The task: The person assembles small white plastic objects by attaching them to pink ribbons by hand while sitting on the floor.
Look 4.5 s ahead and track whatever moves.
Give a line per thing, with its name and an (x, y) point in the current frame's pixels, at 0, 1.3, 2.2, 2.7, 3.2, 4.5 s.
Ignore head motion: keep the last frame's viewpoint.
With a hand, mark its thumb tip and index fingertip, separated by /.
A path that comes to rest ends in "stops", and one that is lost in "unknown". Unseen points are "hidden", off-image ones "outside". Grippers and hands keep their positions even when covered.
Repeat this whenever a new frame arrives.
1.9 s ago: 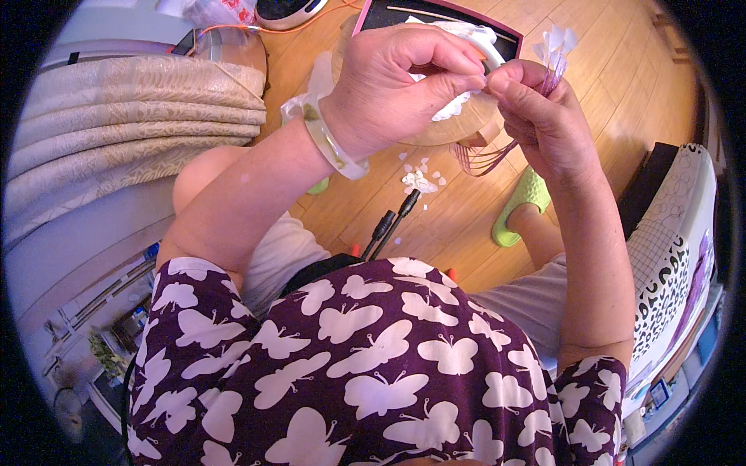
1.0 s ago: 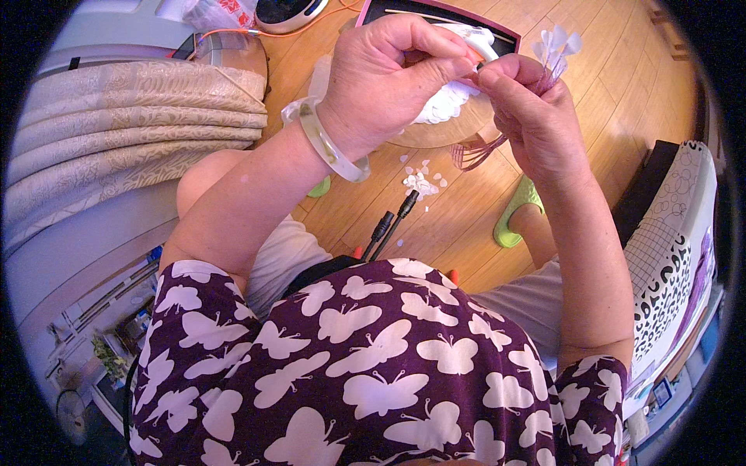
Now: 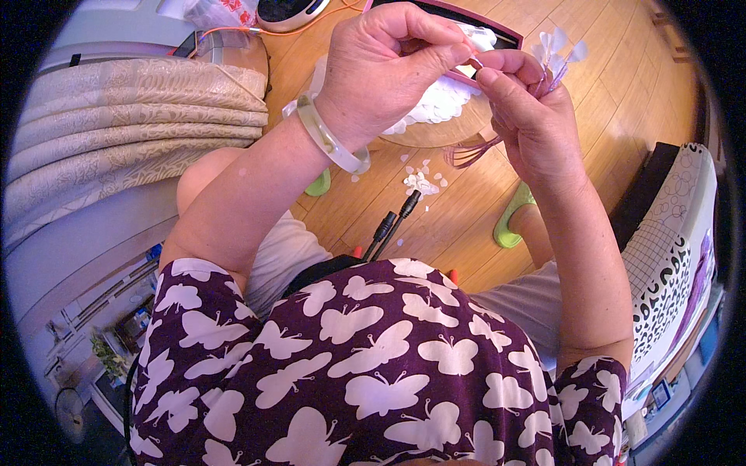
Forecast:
bunch of pink ribbons with white petal tips: (544, 86) (549, 82) (538, 72) (549, 75) (549, 79) (532, 78)
left hand: (463, 52)/(457, 50) (461, 59)/(461, 44) (459, 56)/(464, 49) (456, 55)/(460, 44) (460, 74)/(460, 56) (457, 55)/(459, 51)
right hand: (484, 71)/(478, 66) (494, 64)/(484, 62) (482, 60)/(475, 62) (491, 57)/(489, 57) (485, 62)/(485, 60) (476, 65)/(475, 59)

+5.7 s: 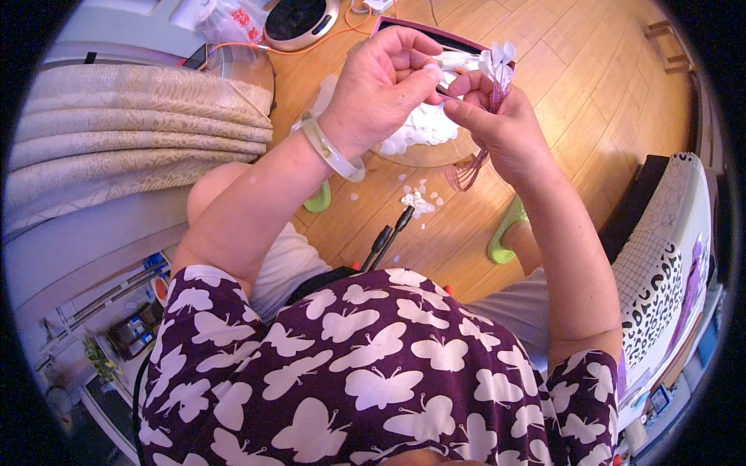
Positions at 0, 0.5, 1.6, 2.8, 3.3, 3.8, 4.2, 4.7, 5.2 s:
bunch of pink ribbons with white petal tips: (497, 96) (476, 101) (501, 86) (540, 101) (538, 100) (501, 93) (512, 86) (536, 90) (541, 78)
small white petal: (432, 70) (476, 72) hidden hidden hidden hidden hidden hidden hidden
left hand: (438, 74)/(438, 55) (471, 82)/(472, 60) (439, 70)/(437, 70) (416, 129)/(416, 116) (416, 115)/(414, 111) (441, 103)/(445, 101) (414, 100)/(416, 94) (431, 122)/(434, 113) (435, 105)/(433, 101)
right hand: (448, 104)/(455, 98) (442, 106)/(449, 97) (456, 87)/(458, 80) (502, 79)/(496, 85) (500, 76)/(493, 83) (464, 86)/(464, 93) (467, 77)/(469, 83) (496, 77)/(494, 82) (505, 67)/(503, 73)

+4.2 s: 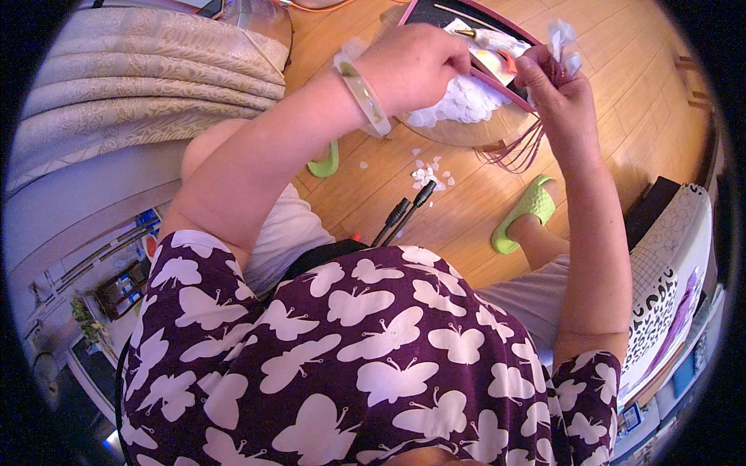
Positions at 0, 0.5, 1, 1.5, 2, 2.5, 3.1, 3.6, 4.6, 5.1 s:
bunch of pink ribbons with white petal tips: (558, 79) (581, 90) (585, 78) (545, 57) stops
small white petal: hidden hidden hidden hidden hidden hidden hidden hidden (477, 68) (437, 52)
left hand: (452, 73)/(454, 67) (460, 99)/(464, 90) (468, 82)/(466, 77) (507, 102)/(500, 96) (517, 115)/(514, 109) (520, 118)/(517, 112) (522, 119)/(520, 115) (523, 119)/(521, 114) (480, 64)/(477, 64) (440, 49)/(443, 46)
right hand: (513, 60)/(514, 67) (544, 67)/(540, 71) (551, 58)/(547, 64) (520, 50)/(522, 60) stops

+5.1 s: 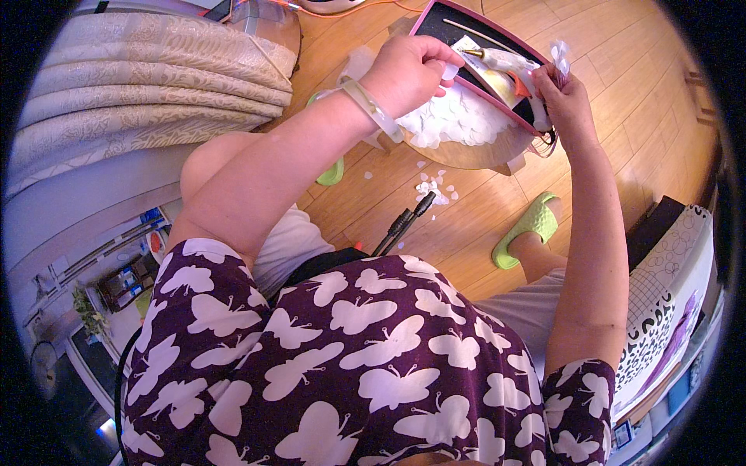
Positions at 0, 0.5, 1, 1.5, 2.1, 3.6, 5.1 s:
small white petal: (450, 71) (444, 53) (444, 51) (454, 49) stops
left hand: (453, 68)/(457, 64) (446, 52)/(442, 50) (444, 47)/(445, 45) (450, 46)/(448, 49) (456, 44)/(454, 46) stops

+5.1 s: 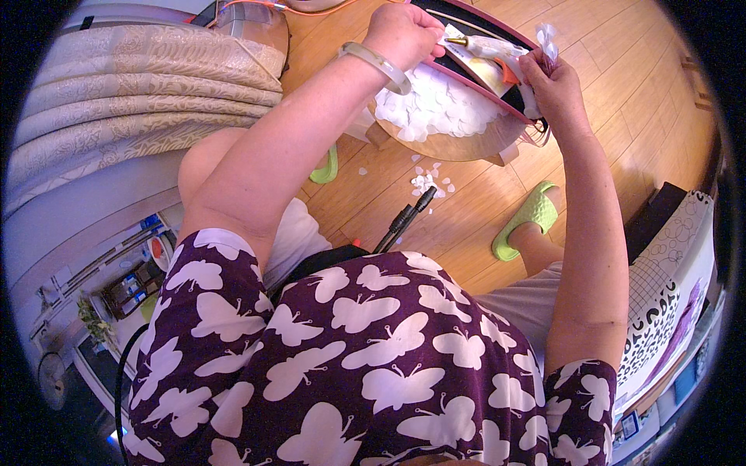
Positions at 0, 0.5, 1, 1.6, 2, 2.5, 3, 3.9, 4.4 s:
bunch of pink ribbons with white petal tips: (547, 64) (548, 64) (548, 64) (548, 64) (551, 65) (561, 114) (556, 113) stops
small white petal: (442, 38) (441, 37) (438, 39) (443, 40) (442, 43) (484, 89) (487, 94) stops
left hand: (442, 32)/(442, 35) (438, 29)/(440, 31) (433, 31)/(435, 34) (440, 34)/(440, 36) (441, 37)/(441, 38) (484, 82)/(480, 78) (486, 91)/(483, 84) (492, 90)/(488, 86) (490, 95)/(488, 92)
right hand: (521, 58)/(523, 64) (521, 58)/(524, 66) (522, 57)/(523, 65) (522, 58)/(524, 66) (523, 58)/(525, 66) (522, 96)/(519, 100) (509, 96)/(509, 103) (502, 98)/(506, 106) (502, 99)/(502, 104)

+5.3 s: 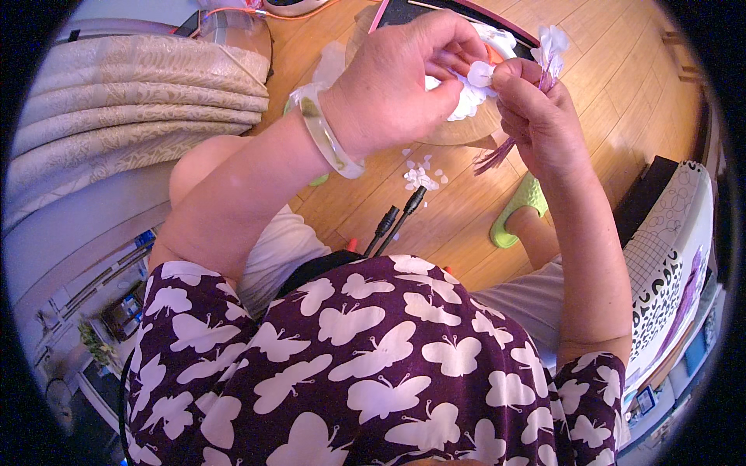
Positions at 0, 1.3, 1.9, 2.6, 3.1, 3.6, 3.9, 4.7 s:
bunch of pink ribbons with white petal tips: (543, 85) (552, 93) (555, 92) (561, 90) (557, 89) (550, 86) (555, 86) (549, 84)
small white petal: (480, 75) (489, 61) (486, 59) (490, 66) (491, 65) (488, 53) (490, 61) (489, 63)
left hand: (470, 80)/(477, 61) (480, 68)/(482, 66) (485, 70)/(480, 65) (483, 64)/(483, 61) (485, 65)/(488, 61) (481, 57)/(484, 51) (479, 58)/(484, 51) (484, 64)/(484, 61)

